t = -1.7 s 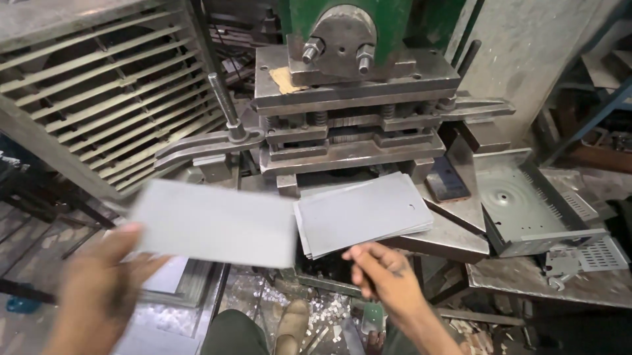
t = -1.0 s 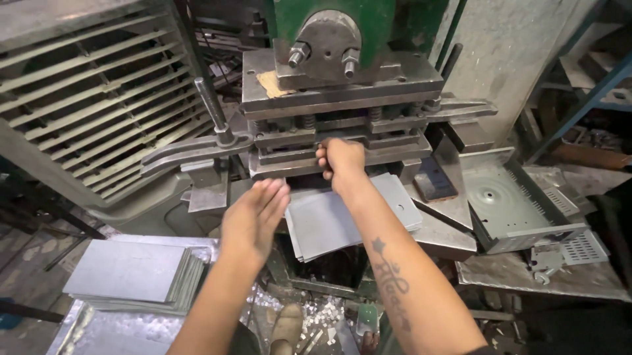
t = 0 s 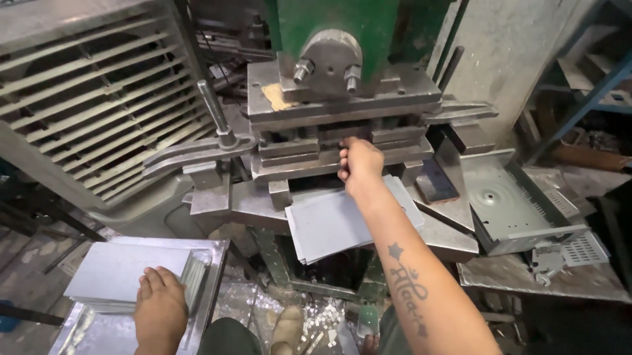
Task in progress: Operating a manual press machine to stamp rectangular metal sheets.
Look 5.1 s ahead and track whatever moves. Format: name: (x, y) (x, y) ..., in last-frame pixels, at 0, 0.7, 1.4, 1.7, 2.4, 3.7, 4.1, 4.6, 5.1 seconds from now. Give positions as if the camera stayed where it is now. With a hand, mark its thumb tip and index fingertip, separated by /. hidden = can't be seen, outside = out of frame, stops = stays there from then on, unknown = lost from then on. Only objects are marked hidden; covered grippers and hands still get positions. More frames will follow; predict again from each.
grey rectangular metal sheet: (128, 272) (79, 248) (133, 270) (120, 242) (328, 151) (337, 137) (344, 163) (354, 198) (327, 212)
grey rectangular metal sheet: hidden hidden hidden (130, 270) (130, 270) (130, 270) (111, 236) (192, 204) (329, 157)
left hand: (179, 289)/(158, 270) (32, 244)/(38, 249) (185, 290)/(170, 265) (86, 239)/(88, 275) (285, 157)/(292, 163) (187, 290)/(163, 264) (112, 257)/(103, 259) (113, 236)/(120, 235) (282, 170)/(280, 168)
right hand: (349, 142)/(343, 141) (370, 237)/(361, 249) (357, 259)/(349, 274) (348, 260)/(341, 277) (340, 164)/(334, 169) (342, 139)/(336, 142) (344, 139)/(342, 141) (358, 228)/(354, 238) (339, 176)/(331, 179)

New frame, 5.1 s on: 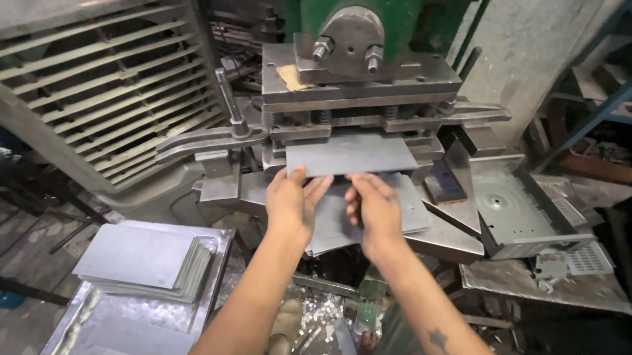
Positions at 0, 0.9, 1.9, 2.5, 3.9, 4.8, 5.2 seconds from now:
grey rectangular metal sheet: (351, 155) (348, 138) (353, 143) (358, 210) (350, 214) stops
grey rectangular metal sheet: (135, 255) (135, 255) (105, 236) (162, 178) (346, 137) (360, 158) (368, 170)
left hand: (299, 166)/(296, 164) (170, 228)/(146, 234) (127, 237)/(118, 236) (142, 196)/(135, 188) (258, 200)/(271, 204) (185, 292)/(164, 276) (148, 250)/(116, 257)
right hand: (356, 175)/(347, 178) (358, 141)/(356, 142) (365, 151)/(360, 150) (372, 234)/(365, 255) (339, 143)/(338, 143) (363, 138)/(360, 140) (377, 194)/(377, 198)

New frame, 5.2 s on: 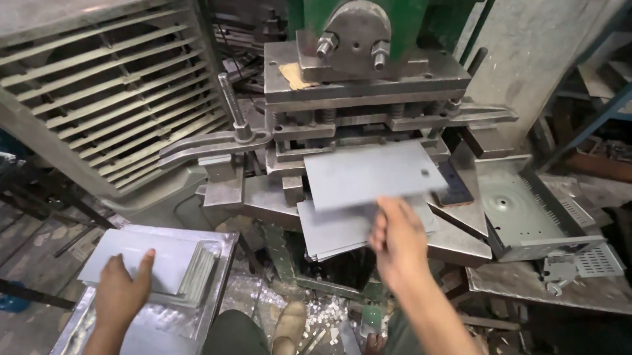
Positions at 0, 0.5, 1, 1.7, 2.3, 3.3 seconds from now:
grey rectangular metal sheet: (373, 175) (368, 215) (360, 212) (360, 212) (360, 212) hidden
grey rectangular metal sheet: (140, 260) (144, 260) (246, 200) (356, 138) (355, 137) (374, 208)
left hand: (152, 254)/(121, 261) (192, 280)/(168, 264) (170, 212)/(183, 211) (269, 182)/(283, 187) (189, 267)/(163, 265) (172, 292)/(156, 267)
right hand: (381, 197)/(381, 201) (381, 233)/(374, 248) (346, 240)/(340, 243) (345, 142)/(340, 144) (364, 137)/(356, 142) (381, 229)/(375, 231)

